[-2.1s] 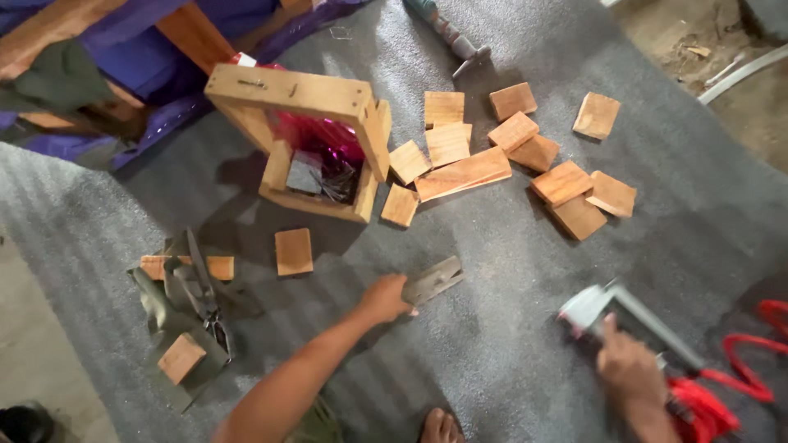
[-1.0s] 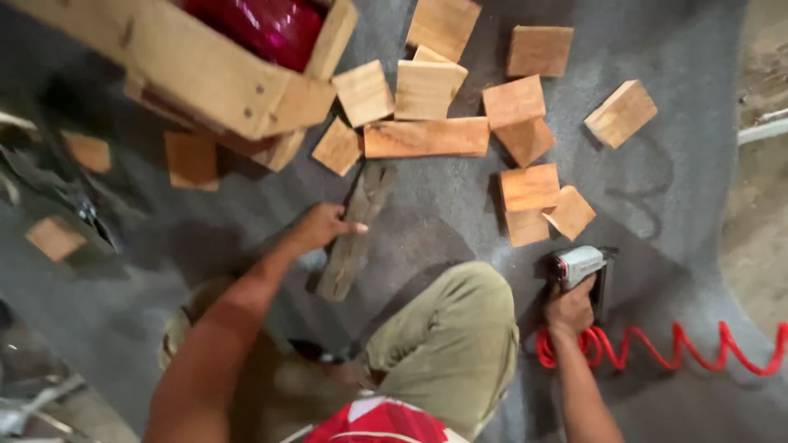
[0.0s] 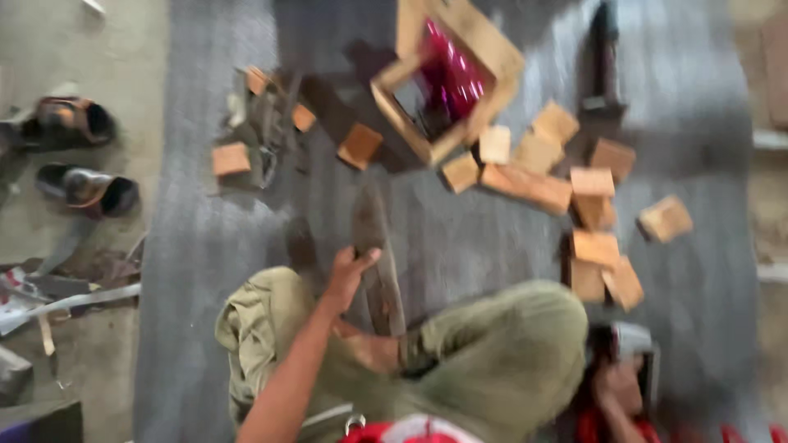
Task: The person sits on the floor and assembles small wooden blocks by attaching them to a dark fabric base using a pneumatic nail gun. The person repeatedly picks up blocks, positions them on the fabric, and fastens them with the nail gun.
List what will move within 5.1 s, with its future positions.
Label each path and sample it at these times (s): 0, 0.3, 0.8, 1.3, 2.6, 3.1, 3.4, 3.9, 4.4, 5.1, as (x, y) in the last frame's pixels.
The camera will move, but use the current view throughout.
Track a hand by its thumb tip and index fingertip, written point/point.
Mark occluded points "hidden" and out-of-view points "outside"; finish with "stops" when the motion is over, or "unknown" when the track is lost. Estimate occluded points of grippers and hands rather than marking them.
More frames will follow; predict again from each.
dark fabric-wrapped wooden piece: (378, 258) (396, 256) (410, 270) (416, 323) (388, 327) (394, 341) (398, 350) (403, 365) (410, 367) (426, 352)
pneumatic nail gun with red coiled hose: (625, 354) (629, 351) (596, 364) stops
left hand: (377, 249)/(377, 243) (395, 256)/(393, 259) (406, 263)/(410, 259) (398, 332)/(387, 308) (382, 331)/(385, 302) unknown
right hand: (603, 345)/(640, 352) (611, 353)/(647, 356) (613, 300)/(626, 288) (432, 322)/(424, 303) (401, 346)/(415, 314) unknown

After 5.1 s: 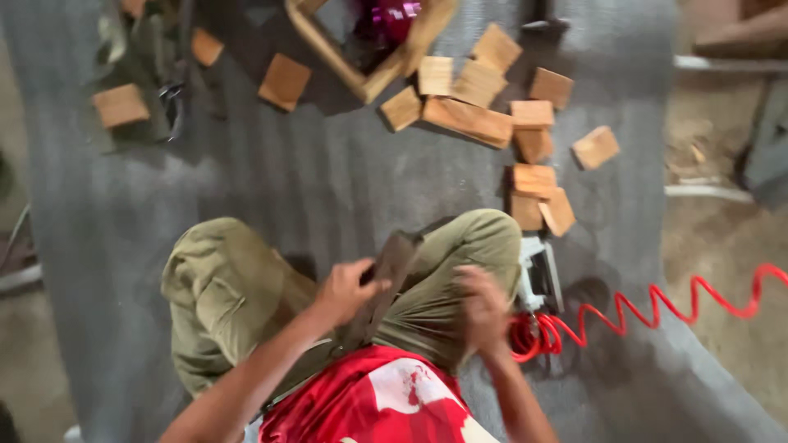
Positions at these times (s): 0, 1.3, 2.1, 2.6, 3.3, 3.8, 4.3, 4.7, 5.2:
dark fabric-wrapped wooden piece: (384, 283) (362, 282) (376, 305) (377, 303) (372, 292) (378, 294) (369, 293) (379, 302) (376, 299)
left hand: (385, 278)/(374, 260) (344, 288)/(318, 261) (365, 324)/(364, 314) (370, 316)/(368, 278) (364, 309)/(364, 271) (365, 308)/(365, 274) (362, 308)/(360, 267) (365, 316)/(376, 292) (361, 316)/(369, 307)
right hand: (473, 299)/(467, 287) (397, 275)/(389, 256) (406, 314)/(399, 307) (399, 314)/(398, 279) (398, 303)/(396, 287) (398, 299)/(405, 305) (394, 298)/(400, 264) (403, 305)/(395, 294) (393, 312)/(391, 314)

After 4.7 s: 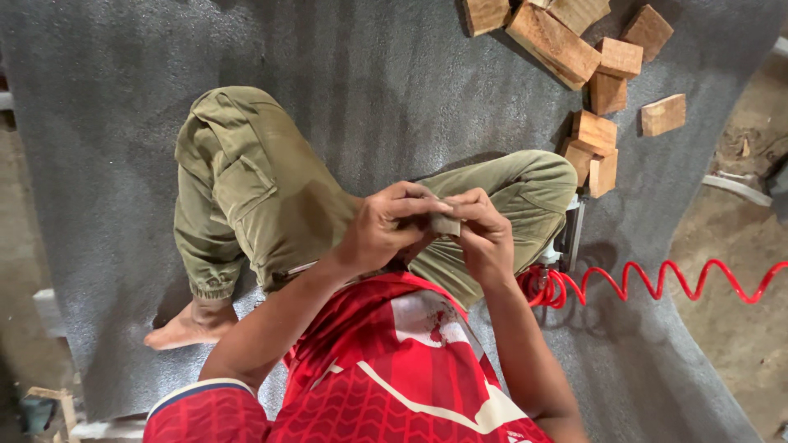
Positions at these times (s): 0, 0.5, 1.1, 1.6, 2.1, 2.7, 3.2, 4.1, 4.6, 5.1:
dark fabric-wrapped wooden piece: (437, 219) (435, 215) (434, 216) (415, 171) (420, 104) (416, 102) (420, 101) (419, 102) (456, 106) (443, 145)
pneumatic nail gun with red coiled hose: (568, 234) (568, 234) (568, 234) (569, 231) (570, 230) (590, 72) (428, 59) (444, 69) (644, 242) (548, 267)
left hand: (421, 230)/(444, 206) (417, 229)/(430, 221) (435, 228)/(429, 198) (425, 113)/(411, 125) (414, 53)/(403, 80) (418, 44)/(410, 70) (419, 46)/(414, 64) (372, 65)/(372, 62) (446, 116)/(456, 88) (439, 174)/(429, 147)
right hand: (452, 228)/(451, 215) (442, 233)/(443, 234) (459, 235)/(474, 210) (560, 205)/(594, 191) (544, 223)/(555, 206) (610, 88)/(595, 94) (445, 70)/(451, 82) (465, 85)/(468, 95) (622, 233)/(638, 229) (558, 235)/(572, 230)

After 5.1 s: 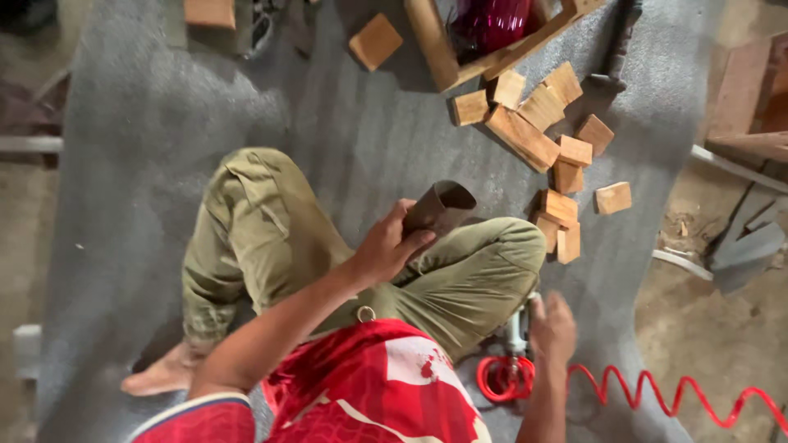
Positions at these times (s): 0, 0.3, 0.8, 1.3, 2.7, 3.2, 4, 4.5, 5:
dark fabric-wrapped wooden piece: (436, 212) (463, 290) (435, 303) (417, 287) (412, 285) (411, 287) (409, 202) (407, 183) (413, 180)
pneumatic nail gun with red coiled hose: (522, 326) (522, 326) (522, 326) (522, 326) (522, 326) (522, 326) (522, 326) (545, 307) (489, 159)
left hand: (431, 236)/(422, 212) (446, 291)/(447, 266) (413, 318)/(419, 291) (405, 303)/(402, 285) (401, 302)/(406, 294) (409, 293)/(404, 272) (409, 161)/(399, 173) (402, 146)/(390, 159) (414, 143)/(405, 164)
right hand: (533, 298)/(545, 294) (474, 306)/(485, 271) (437, 323)/(442, 301) (434, 305)/(446, 289) (420, 306)/(421, 303) (422, 305)/(421, 306) (562, 281)/(584, 274) (535, 319)/(537, 312) (513, 184)/(515, 187)

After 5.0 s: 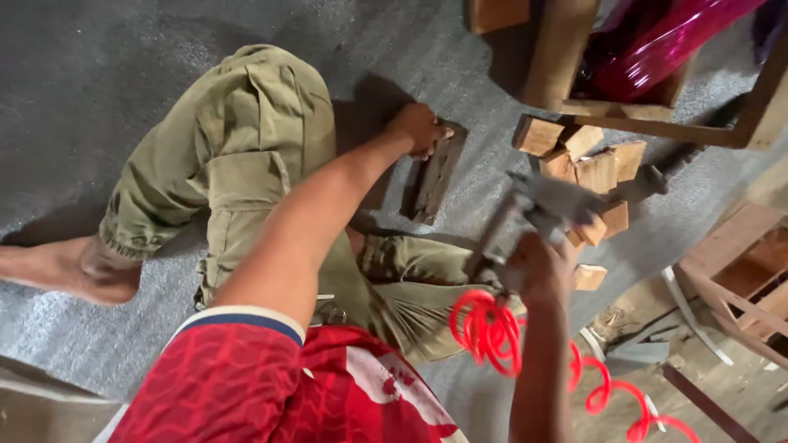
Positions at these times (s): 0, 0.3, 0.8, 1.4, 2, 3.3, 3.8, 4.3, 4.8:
dark fabric-wrapped wooden piece: (436, 172) (442, 178) (443, 179) (441, 175) (445, 169) outside (399, 116) (398, 115) (418, 96)
pneumatic nail gun with red coiled hose: (537, 219) (492, 170) (489, 168) (484, 170) (508, 192) (451, 338) stops
left hand: (458, 133)/(435, 147) (460, 132)/(445, 142) (458, 135)/(446, 147) (450, 130)/(446, 140) (442, 138)/(445, 125) (485, 6)/outside (399, 149)/(401, 96) (400, 148)/(404, 95) (433, 109)/(425, 84)
right hand: (529, 238)/(528, 242) (488, 183)/(488, 189) (485, 185)/(487, 195) (483, 182)/(484, 191) (504, 202)/(505, 206) (427, 320)/(456, 333) (431, 310)/(452, 334) stops

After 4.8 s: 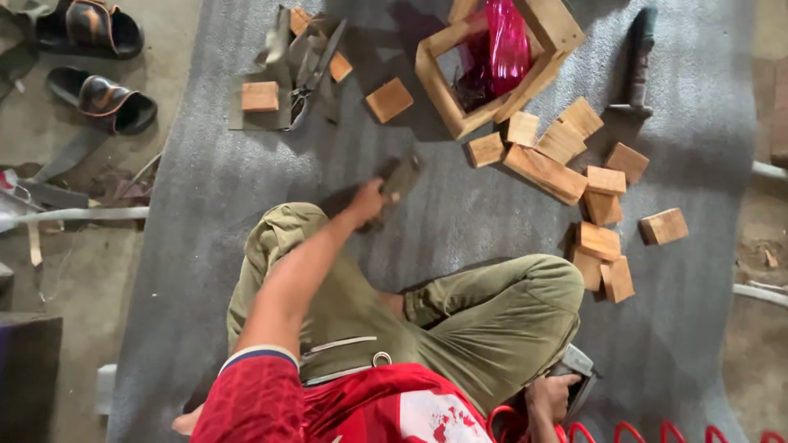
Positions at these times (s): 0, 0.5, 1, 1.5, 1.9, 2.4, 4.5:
dark fabric-wrapped wooden piece: (393, 190) (380, 17) hidden hidden hidden hidden hidden
pneumatic nail gun with red coiled hose: (573, 375) (577, 352) (581, 329) (579, 332) (582, 332) (570, 352) hidden
left hand: (405, 190)/(394, 181) (385, 10)/(373, 17) (384, 205)/(372, 199) (365, 208)/(358, 206) (366, 206)/(359, 206) (355, 194)/(351, 196) (376, 137)/(382, 134)
right hand: (540, 362)/(586, 379) (549, 327)/(595, 346) (514, 335)/(554, 364) (511, 354)/(544, 395) (520, 344)/(550, 386) (521, 369)/(549, 415) unknown

